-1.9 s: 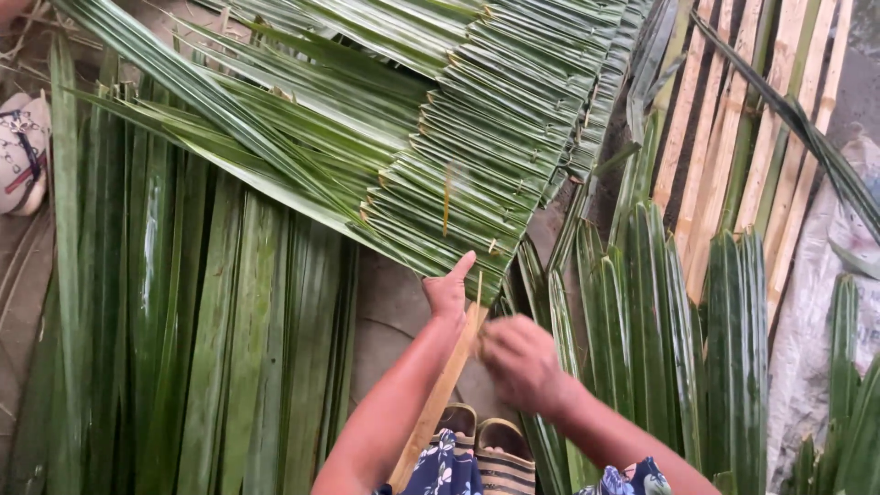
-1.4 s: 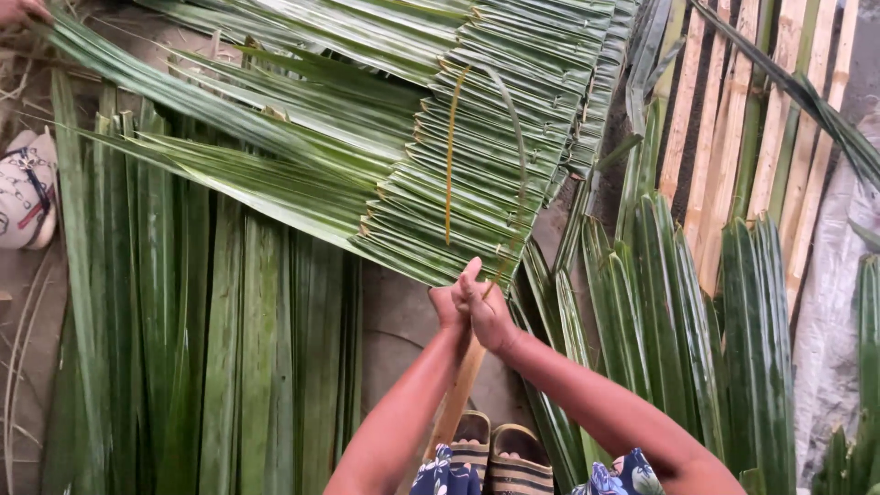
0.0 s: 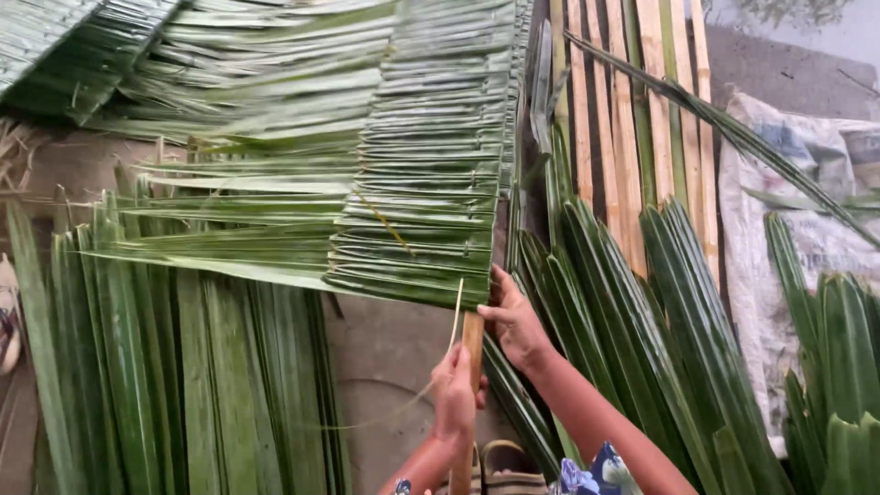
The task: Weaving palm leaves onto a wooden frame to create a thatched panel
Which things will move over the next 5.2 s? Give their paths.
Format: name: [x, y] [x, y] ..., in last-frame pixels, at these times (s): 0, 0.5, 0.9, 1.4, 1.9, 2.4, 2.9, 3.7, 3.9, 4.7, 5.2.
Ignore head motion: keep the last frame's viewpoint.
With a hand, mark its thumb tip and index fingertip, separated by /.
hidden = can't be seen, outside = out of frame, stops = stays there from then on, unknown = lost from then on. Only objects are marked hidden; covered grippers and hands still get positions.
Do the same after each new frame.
thatched palm panel on a wooden slat: [426, 172] [437, 185] [436, 199] [434, 187] stops
thin yellow-green binding strip: [344, 426] [418, 200] stops
long dark green palm leaf: hidden hidden hidden hidden hidden [577, 387] [577, 387] [575, 385] [590, 367] [589, 356] [593, 366]
green palm leaf with a curled tip: hidden hidden hidden hidden hidden [621, 355] [626, 358] [647, 382] [639, 377] [629, 354] [626, 362]
left hand: [463, 350]/[476, 366] [480, 336]/[487, 328] [466, 343]/[466, 330] [498, 413]/[509, 418] [559, 367]/[547, 374] [550, 389]/[539, 390] [551, 382]/[542, 383] [567, 382]/[531, 377] [581, 360]/[568, 364] [588, 362]/[577, 357] [590, 364]/[582, 353]
right hand: [478, 313]/[484, 267] [560, 362]/[554, 345] [615, 396]/[620, 384] [611, 412]/[620, 405] [593, 446]/[593, 432] [626, 351]/[651, 335] [628, 350]/[652, 337] [636, 393]/[649, 398] [658, 400]/[666, 385] [621, 405]/[629, 385] [612, 405]/[624, 394]

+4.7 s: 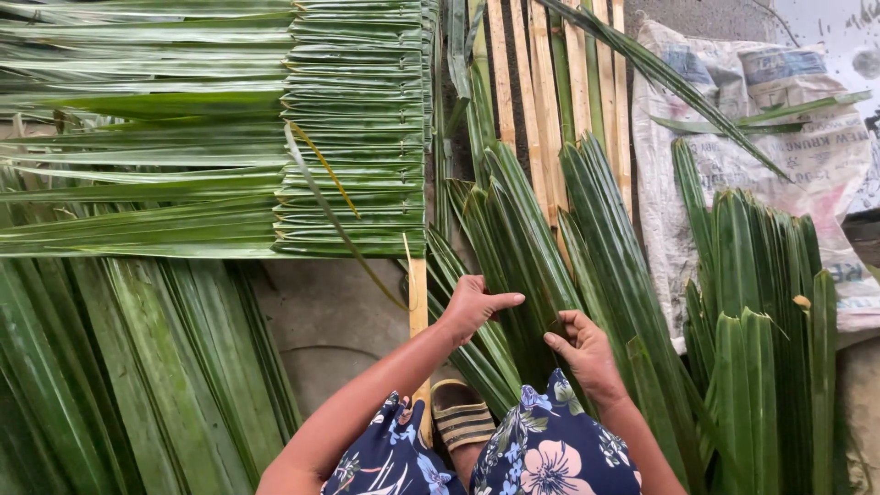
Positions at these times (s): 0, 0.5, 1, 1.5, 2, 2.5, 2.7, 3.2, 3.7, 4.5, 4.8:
long dark green palm leaf: [516, 296] [520, 304] [518, 344] [499, 318] [480, 292] [481, 292] [482, 291] [479, 297] [481, 298] [476, 291] [474, 293]
green palm leaf with a curled tip: [550, 289] [547, 297] [542, 334] [509, 295] [484, 272] [484, 272] [485, 270] [484, 275] [479, 276] stops
left hand: [515, 301]/[506, 297] [518, 302]/[510, 293] [513, 314]/[481, 315] [396, 293]/[380, 306] [378, 280]/[368, 285] [377, 281]/[369, 287] [378, 281]/[371, 289] [404, 275]/[389, 276] [405, 279]/[394, 284] [400, 284]/[391, 292] [388, 272]/[387, 275]
right hand: [544, 335]/[551, 317] [537, 336]/[547, 325] [546, 372]/[564, 347] [453, 298]/[456, 289] [429, 268]/[430, 262] [430, 270]/[434, 264] [428, 270]/[431, 264] [427, 268]/[429, 265] [428, 269]/[430, 263] [434, 274]/[435, 271] [434, 274]/[436, 271]

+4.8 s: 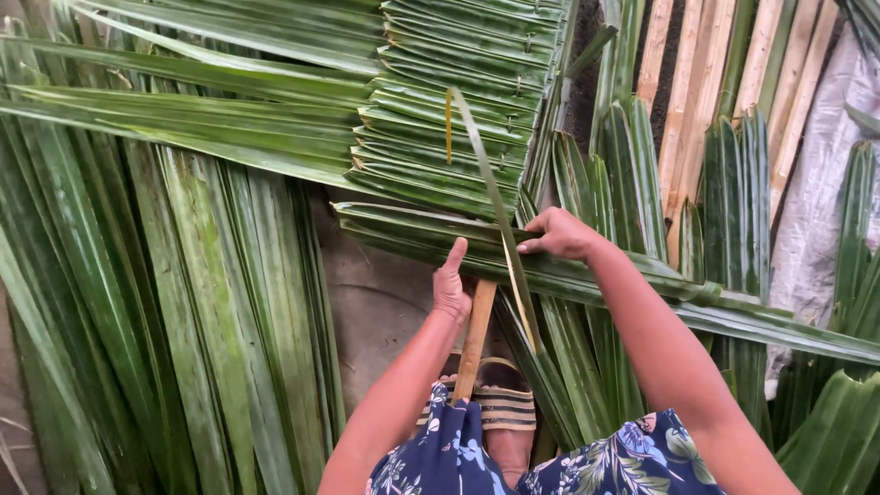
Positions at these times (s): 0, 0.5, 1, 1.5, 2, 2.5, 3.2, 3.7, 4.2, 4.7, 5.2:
long dark green palm leaf: [564, 286] [566, 286] [566, 290] [568, 293] [580, 358] [554, 383] [563, 367] [557, 360] [557, 361] [548, 355] [593, 370]
green palm leaf with a curled tip: [571, 258] [568, 254] [575, 259] [595, 273] [842, 361] [666, 383] [664, 355] [664, 355] [664, 355] [664, 355] hidden
broad ribbed green palm leaf: [839, 437] [839, 437] [839, 437] [839, 437] [839, 437] [839, 437] [839, 437] [857, 482] [855, 484] [763, 332] [677, 332]
left hand: [470, 238]/[463, 238] [480, 240]/[460, 234] [479, 241]/[460, 240] [471, 247]/[452, 245] [459, 275]/[453, 277] [492, 298]/[485, 293] [492, 291]/[482, 290] [492, 290]/[483, 284] [488, 288]/[480, 282] [497, 284]/[495, 287] [576, 370]/[560, 380]
right hand: [520, 250]/[521, 247] [521, 248]/[524, 240] [515, 240]/[528, 233] [533, 246]/[553, 242] [818, 334]/[813, 334] [671, 372]/[666, 374] [757, 314]/[788, 310] [804, 443]/[859, 456] [806, 429]/[837, 438] [719, 288]/[735, 265] [643, 286]/[664, 270]

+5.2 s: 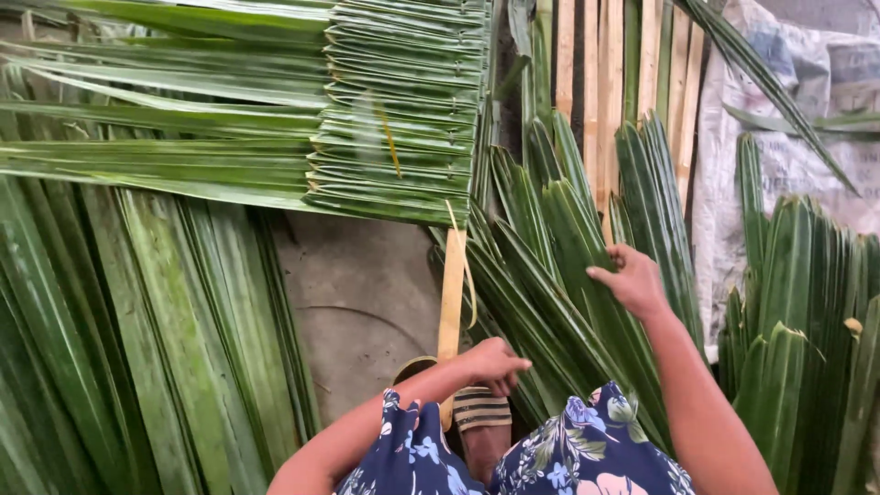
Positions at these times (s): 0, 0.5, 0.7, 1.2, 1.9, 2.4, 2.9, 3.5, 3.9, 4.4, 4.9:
long dark green palm leaf: [550, 357] [542, 339] [547, 341] [556, 346] [554, 342] [537, 351] [541, 347] [541, 346] [541, 345] [543, 358] [554, 277]
broad ribbed green palm leaf: [605, 302] [561, 311] [566, 319] [593, 303] [579, 307] [561, 315] [558, 325] [559, 323] [555, 327] [549, 340] [550, 260]
left hand: [535, 360]/[522, 373] [522, 302]/[511, 307] [528, 308]/[519, 307] [530, 316]/[525, 309] [532, 303]/[531, 280] [524, 299]/[512, 295] [522, 308]/[514, 308] [529, 308]/[522, 304] [523, 308]/[514, 308] [518, 306]/[500, 317] [399, 260]/[391, 268]
right hand: [583, 275]/[599, 258] [543, 302]/[550, 289] [561, 310]/[566, 297] [585, 291]/[598, 263] [528, 330]/[531, 300] [566, 315]/[566, 310] [555, 329]/[561, 325] [553, 322]/[558, 319] [550, 325]/[555, 321] [546, 343]/[549, 332] [499, 273]/[504, 254]

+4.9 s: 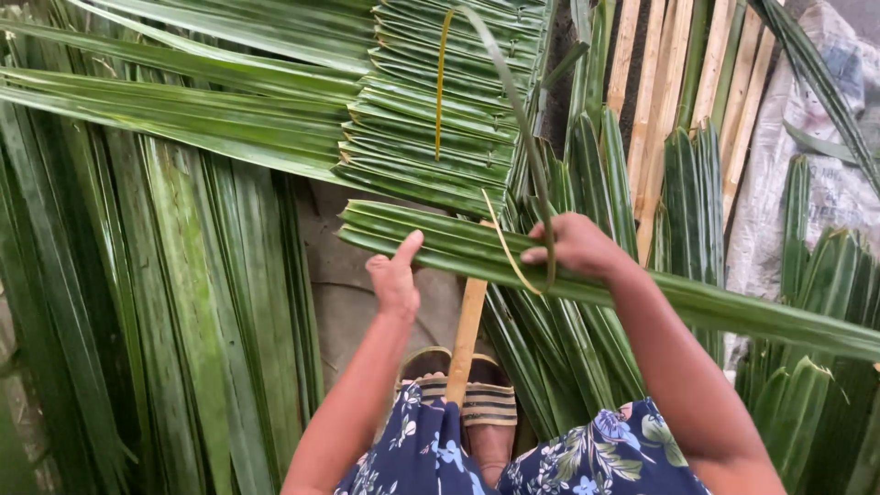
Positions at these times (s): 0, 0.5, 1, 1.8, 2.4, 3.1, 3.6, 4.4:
long dark green palm leaf: [577, 285] [551, 272] [550, 266] [554, 268] [554, 267] [554, 264] [552, 263] [530, 254]
broad ribbed green palm leaf: [577, 268] [551, 259] [550, 253] [554, 256] [555, 254] [555, 252] [553, 252] [531, 243]
left hand: [417, 246]/[407, 253] [404, 226]/[385, 244] [406, 223]/[386, 244] [471, 231]/[452, 225] stops
right hand: [522, 275]/[528, 255] [498, 244]/[502, 233] [494, 244]/[498, 232] [493, 244]/[497, 237] [509, 256]/[508, 238] [495, 261]/[499, 258] [489, 271]/[501, 256] [468, 232]/[474, 229]

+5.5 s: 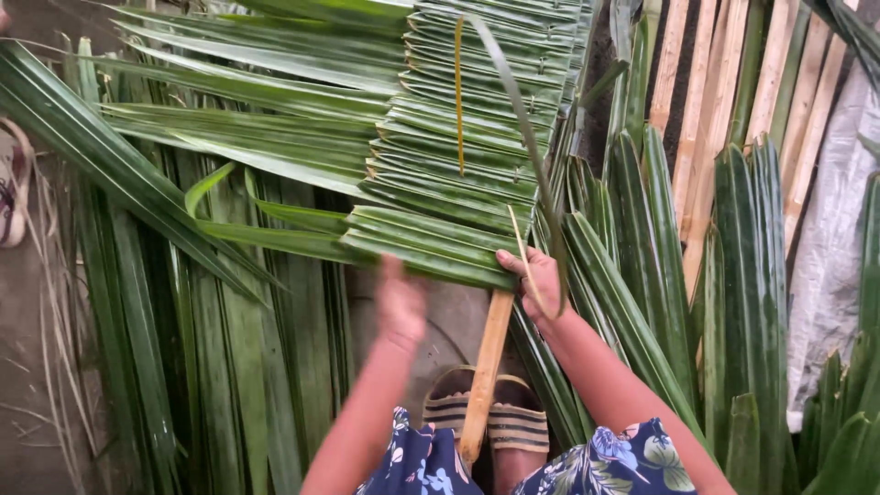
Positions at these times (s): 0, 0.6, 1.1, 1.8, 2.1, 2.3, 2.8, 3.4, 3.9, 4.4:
long dark green palm leaf: [419, 261] [418, 259] [399, 263] [400, 265] [403, 270] [404, 271] [401, 272] [407, 270] [404, 273] [400, 276]
broad ribbed green palm leaf: [429, 241] [425, 243] [410, 245] [415, 251] [417, 254] [419, 255] [416, 256] [420, 256] [420, 259] [415, 262]
left hand: [387, 259]/[393, 253] [491, 249]/[469, 248] [486, 253]/[466, 241] [484, 252]/[478, 270] [485, 257]/[472, 254] [486, 258]/[477, 257] [482, 258]/[480, 271] [483, 257]/[482, 277] [485, 258]/[484, 270] [483, 260]/[480, 266]
right hand: [499, 250]/[504, 244] [504, 244]/[523, 241] [490, 238]/[520, 226] [491, 239]/[521, 230] [495, 238]/[520, 237] [516, 235]/[521, 246] [516, 236]/[515, 248] [521, 237]/[518, 242] [522, 272]/[512, 283] [515, 262]/[511, 272]

